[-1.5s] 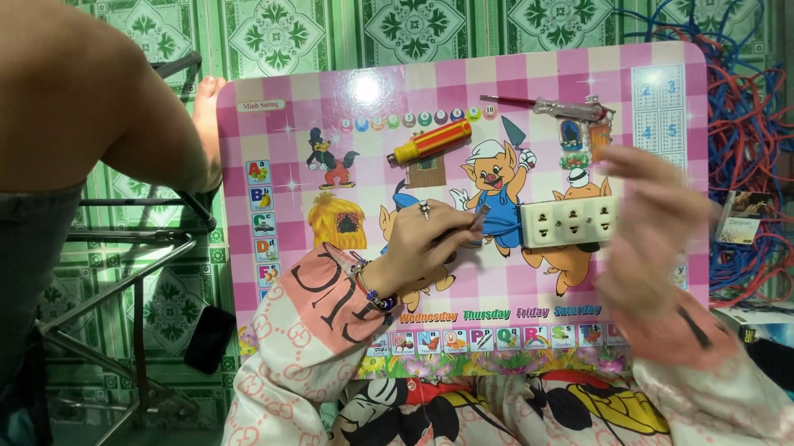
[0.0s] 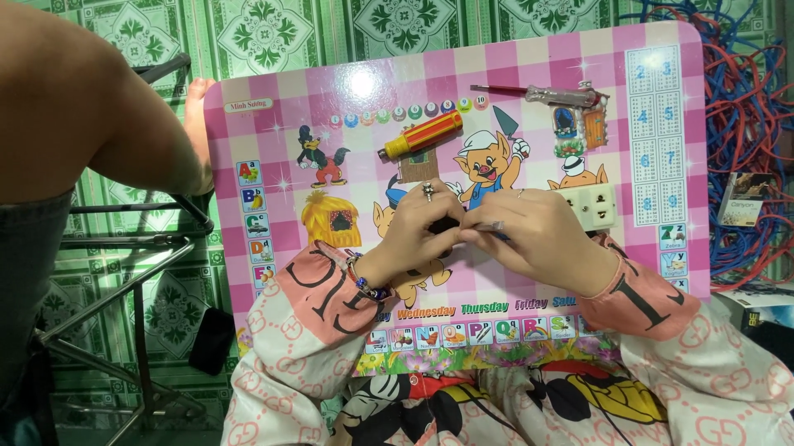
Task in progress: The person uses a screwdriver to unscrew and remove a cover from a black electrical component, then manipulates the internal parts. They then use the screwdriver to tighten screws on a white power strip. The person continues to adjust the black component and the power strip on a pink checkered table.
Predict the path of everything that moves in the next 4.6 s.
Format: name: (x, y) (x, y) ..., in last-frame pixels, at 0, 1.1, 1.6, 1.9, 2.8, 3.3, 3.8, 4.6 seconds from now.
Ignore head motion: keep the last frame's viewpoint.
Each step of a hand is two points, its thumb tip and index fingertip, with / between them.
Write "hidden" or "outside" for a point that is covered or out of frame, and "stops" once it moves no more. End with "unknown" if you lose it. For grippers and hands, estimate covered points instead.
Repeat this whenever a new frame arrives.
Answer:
white power strip: (573, 209) (573, 209) (573, 209) (573, 209) (523, 222) (493, 235) (496, 229) (497, 229)
metal screwdriver shaft: (485, 227) (471, 209) (457, 213) (456, 207) (368, 201) (549, 213) stops
black circuit breaker: (442, 224) hidden hidden hidden (415, 233) (415, 233) (387, 178) (388, 177)
left hand: (477, 232)/(466, 226) (475, 226)/(489, 203) (484, 239)/(472, 228) (474, 227)/(482, 213) (409, 206)/(430, 184) (502, 265)/(495, 210) (485, 253)/(483, 207) (479, 252)/(480, 207)
right hand: (466, 228)/(466, 224) (521, 178)/(495, 182) (513, 182)/(490, 184) (513, 182)/(488, 182) (516, 158)/(478, 165) (514, 216)/(505, 218) (520, 217)/(522, 212) (528, 214)/(533, 209)

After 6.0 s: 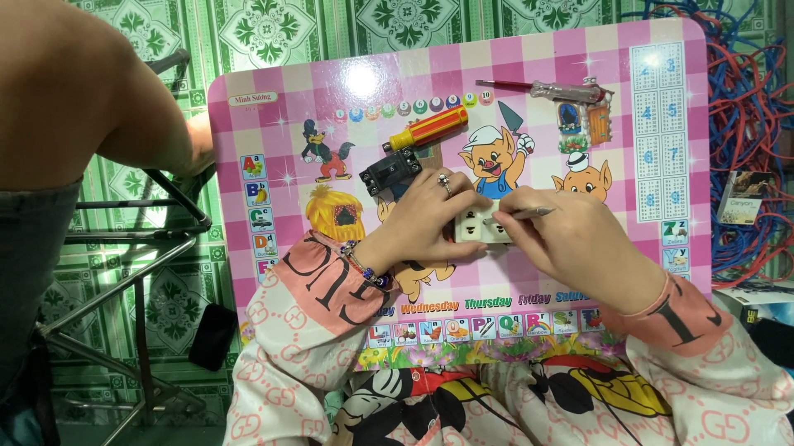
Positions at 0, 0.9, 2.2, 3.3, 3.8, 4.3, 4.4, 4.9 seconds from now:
white power strip: (494, 224) (511, 218) (503, 233) (499, 234) (497, 235) (497, 235) (505, 232) (488, 224)
metal screwdriver shaft: (521, 214) (538, 240) (531, 242) (541, 246) (527, 237) (538, 242) (581, 236) (493, 227)
left hand: (487, 248)/(485, 204) (509, 234)/(518, 224) (476, 215)/(503, 230) (476, 214)/(508, 227) (477, 214)/(509, 227) (478, 214)/(508, 228) (477, 217)/(506, 229) (446, 196)/(505, 186)
right hand: (504, 216)/(508, 216) (507, 230)/(524, 218) (515, 237)/(518, 219) (514, 231)/(512, 220) (509, 231)/(513, 224) (510, 237)/(516, 230) (535, 233)/(539, 234) (494, 227)/(497, 223)

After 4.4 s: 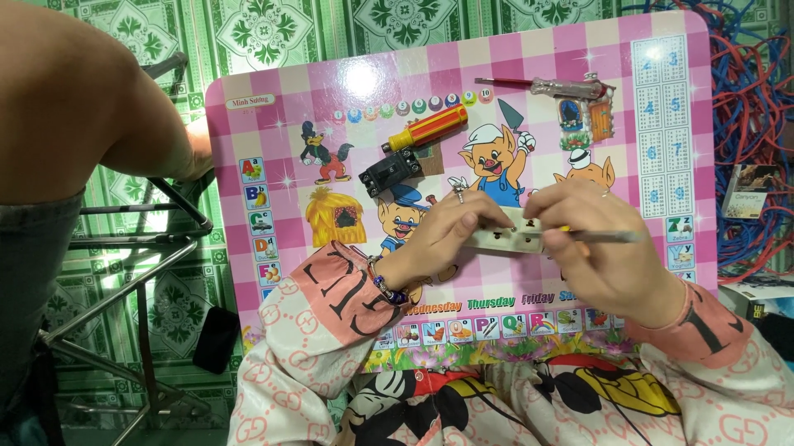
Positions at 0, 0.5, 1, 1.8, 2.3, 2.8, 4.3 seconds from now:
white power strip: (504, 232) (487, 223) stops
metal screwdriver shaft: (581, 235) (492, 226) (487, 227) (489, 228) (488, 231) stops
left hand: (476, 217)/(505, 229) (443, 196)/(504, 185) (423, 193)/(496, 178) stops
right hand: (535, 233)/(538, 234) (493, 226)/(496, 222) (492, 226)/(493, 218) (494, 226)/(497, 219) (493, 226)/(499, 221) (493, 224)/(499, 223) (496, 227)/(489, 214)

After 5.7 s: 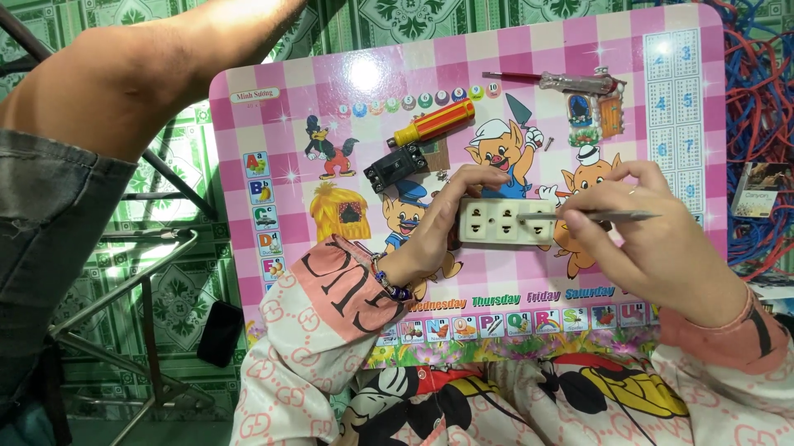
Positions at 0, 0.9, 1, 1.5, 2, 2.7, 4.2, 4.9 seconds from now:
white power strip: (506, 222) (505, 221) (506, 220) (519, 221) stops
metal screwdriver shaft: (586, 217) (579, 231) (593, 247) (572, 238) (574, 226) (575, 224) (587, 225) (575, 224)
left hand: (448, 200)/(504, 179) (459, 204)/(504, 185) (468, 208)/(505, 187) (526, 235)/(531, 215) (528, 226)/(526, 213) (537, 230)/(523, 218) (538, 232)/(531, 217) (540, 240)/(548, 212)
right hand: (575, 219)/(568, 215) (564, 239)/(568, 241) (558, 224)/(568, 236) (541, 216)/(564, 239) (544, 212)/(562, 233) (564, 216)/(581, 216) (582, 227)/(599, 191) (576, 235)/(588, 211)

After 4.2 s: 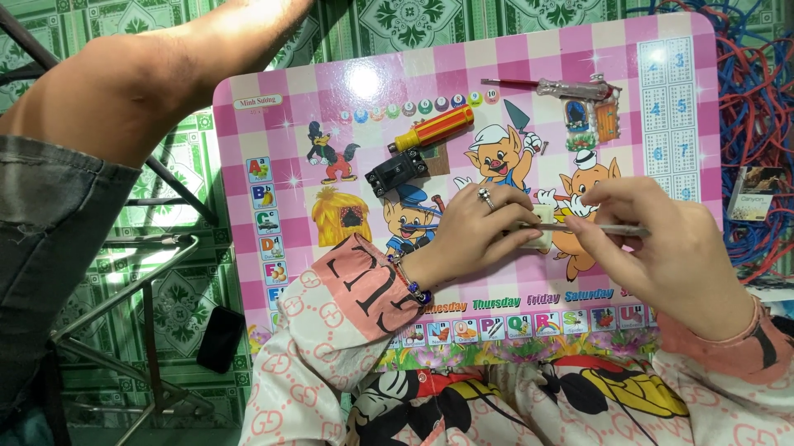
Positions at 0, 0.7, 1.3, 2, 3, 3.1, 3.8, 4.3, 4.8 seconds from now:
metal screwdriver shaft: (586, 228) (574, 227) (551, 245) (575, 232) (573, 233) (573, 232) (634, 179) (702, 112) (692, 120)
left hand: (538, 236)/(531, 220) (540, 243)/(547, 215) (532, 239)/(522, 225) (535, 236)/(528, 224) (531, 237)/(525, 215) (532, 238)/(534, 210) (525, 225)/(513, 221) (526, 229)/(520, 224) (525, 228)/(520, 221)
right hand: (580, 230)/(598, 195) (575, 238)/(586, 215) (553, 250)/(562, 235) (568, 242)/(566, 232) (558, 235)/(561, 229) (561, 233)/(564, 226) (665, 117)/(643, 150) (746, 133)/(710, 125) (710, 143)/(679, 137)

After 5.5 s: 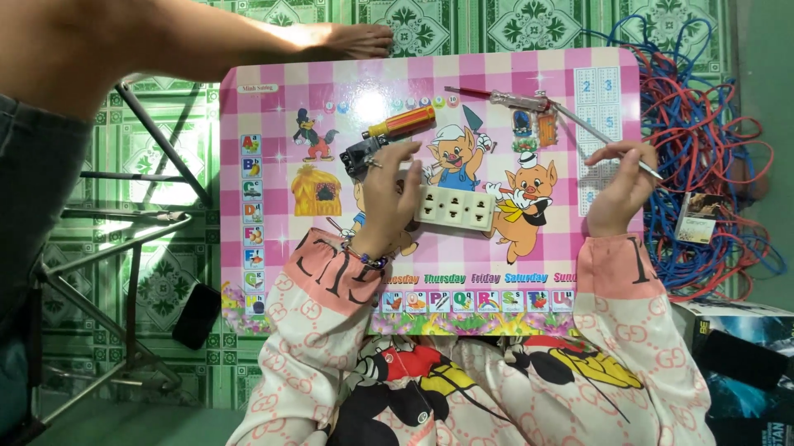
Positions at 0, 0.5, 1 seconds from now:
metal screwdriver shaft: (607, 140) (612, 147) (500, 183)
left hand: (419, 164)/(418, 145) (460, 232)/(460, 182) (463, 238)/(459, 196)
right hand: (634, 152)/(611, 149) (554, 185)/(584, 189) (467, 238)/(496, 223)

